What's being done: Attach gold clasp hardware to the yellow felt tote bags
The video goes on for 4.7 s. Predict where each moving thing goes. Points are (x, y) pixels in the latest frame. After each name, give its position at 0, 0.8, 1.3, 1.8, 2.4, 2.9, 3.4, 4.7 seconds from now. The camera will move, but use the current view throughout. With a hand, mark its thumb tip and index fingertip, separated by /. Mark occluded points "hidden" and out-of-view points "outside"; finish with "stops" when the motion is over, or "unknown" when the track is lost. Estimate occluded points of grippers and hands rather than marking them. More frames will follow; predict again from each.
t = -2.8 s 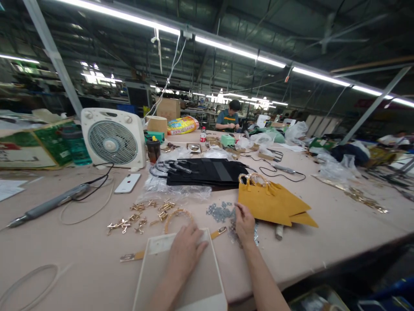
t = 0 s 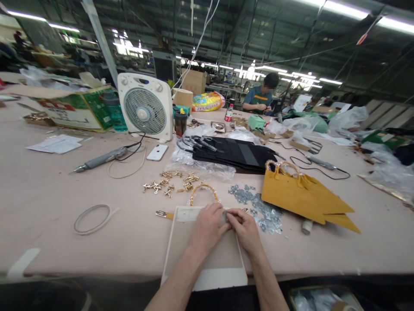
small silver backing plate: hidden hidden hidden (279, 211) (255, 213) (204, 219) (198, 219) (202, 220)
left hand: (230, 225)/(228, 213) (226, 223)/(228, 212) (200, 222)/(202, 211) (203, 225)/(200, 211) (202, 226)/(202, 213) (204, 230)/(202, 213) (203, 229)/(201, 213) (198, 221)/(201, 219)
right hand: (228, 215)/(225, 214) (229, 215)/(225, 212) (240, 211)/(239, 206) (284, 215)/(279, 212) (256, 214)/(255, 213) (214, 217)/(213, 217) (202, 216)/(202, 221) (205, 219)/(202, 223)

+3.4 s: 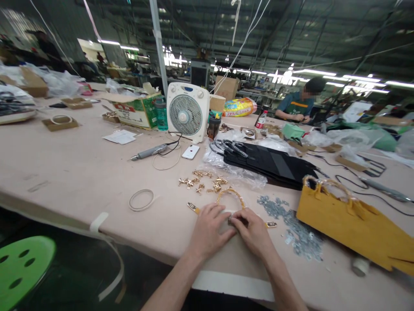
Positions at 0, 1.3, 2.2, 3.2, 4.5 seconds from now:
beige-backed yellow bag panel with handle: (230, 252) (230, 252) (230, 252) (230, 252) (238, 256)
left hand: (234, 231)/(233, 215) (230, 222)/(232, 221) (229, 214)/(232, 213) (229, 217)/(231, 209) (212, 230)/(215, 212)
right hand: (234, 219)/(233, 223) (238, 222)/(233, 225) (238, 221)/(235, 225) (240, 219)/(237, 216) (297, 242)/(296, 240)

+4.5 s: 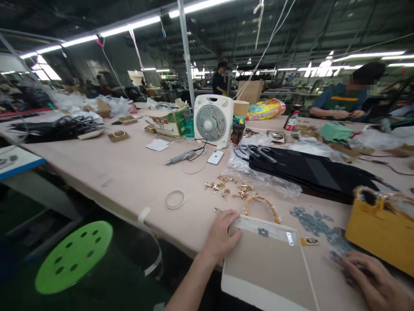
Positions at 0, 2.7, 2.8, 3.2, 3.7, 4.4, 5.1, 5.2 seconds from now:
gray cylindrical hand tool: hidden hidden hidden outside outside (337, 246) (324, 239) (329, 245)
beige-backed yellow bag panel with handle: (268, 266) (333, 254) (333, 254) (333, 254) (333, 254) (278, 261) stops
right hand: (346, 267)/(345, 264) outside outside outside outside (360, 233)/(346, 234) (344, 229)/(330, 230) (335, 227)/(322, 228)

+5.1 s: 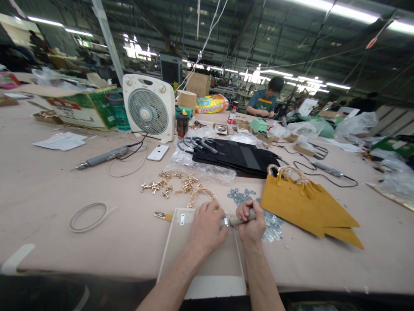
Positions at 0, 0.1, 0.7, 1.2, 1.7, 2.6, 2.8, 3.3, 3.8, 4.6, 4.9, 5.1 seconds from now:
gray cylindrical hand tool: (241, 218) (245, 221) (237, 224) (235, 229) (226, 221) (228, 211) (227, 221) (227, 222) (229, 224) (212, 220) (210, 227) (209, 227)
beige-backed yellow bag panel with handle: (204, 251) (202, 253) (201, 255) (199, 254) (197, 252) (196, 254) (196, 254) (197, 254) (196, 260) (185, 263) stops
left hand: (223, 227)/(225, 219) (222, 228)/(225, 220) (222, 232)/(225, 225) (222, 231)/(225, 226) (222, 231)/(225, 222) (228, 234)/(224, 213) (227, 233)/(225, 214) (228, 236)/(224, 214) (225, 238)/(221, 211) (201, 228)/(204, 224) (201, 226)/(204, 222) (201, 225)/(205, 221)
right hand: (256, 203)/(249, 207) (251, 203)/(244, 206) (250, 208)/(243, 215) (248, 222)/(239, 230) (230, 204)/(225, 213) (232, 191)/(228, 201) (232, 203)/(227, 215) (234, 204)/(231, 218) (239, 208)/(233, 218) (224, 204)/(217, 217) (222, 214)/(214, 228) (222, 215)/(212, 228)

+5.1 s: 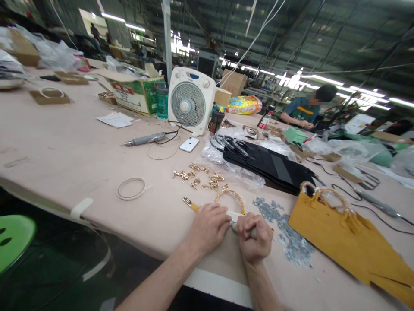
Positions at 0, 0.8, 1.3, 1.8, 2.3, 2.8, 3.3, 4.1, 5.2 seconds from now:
gray cylindrical hand tool: (245, 230) (240, 225) (238, 216) (243, 210) (240, 220) (243, 214) (240, 214) (240, 214) hidden
beige-backed yellow bag panel with handle: (223, 256) (223, 252) (222, 251) (225, 250) (225, 252) (224, 248) stops
right hand: (260, 221)/(248, 232) (250, 220)/(238, 227) (244, 201)/(235, 212) (256, 191)/(247, 200) (248, 206)/(239, 217) (254, 199)/(245, 208) (249, 198)/(241, 209) (251, 200)/(244, 211) (232, 201)/(229, 215)

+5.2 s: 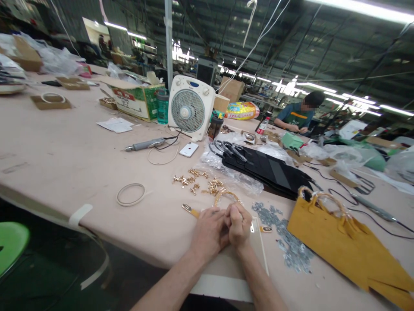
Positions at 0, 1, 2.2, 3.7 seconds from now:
left hand: (233, 234)/(234, 220) (232, 234)/(232, 215) (206, 224)/(212, 216) (212, 237)/(209, 225)
right hand: (232, 207)/(228, 221) (232, 204)/(229, 219) (243, 212)/(233, 225) (210, 199)/(207, 214)

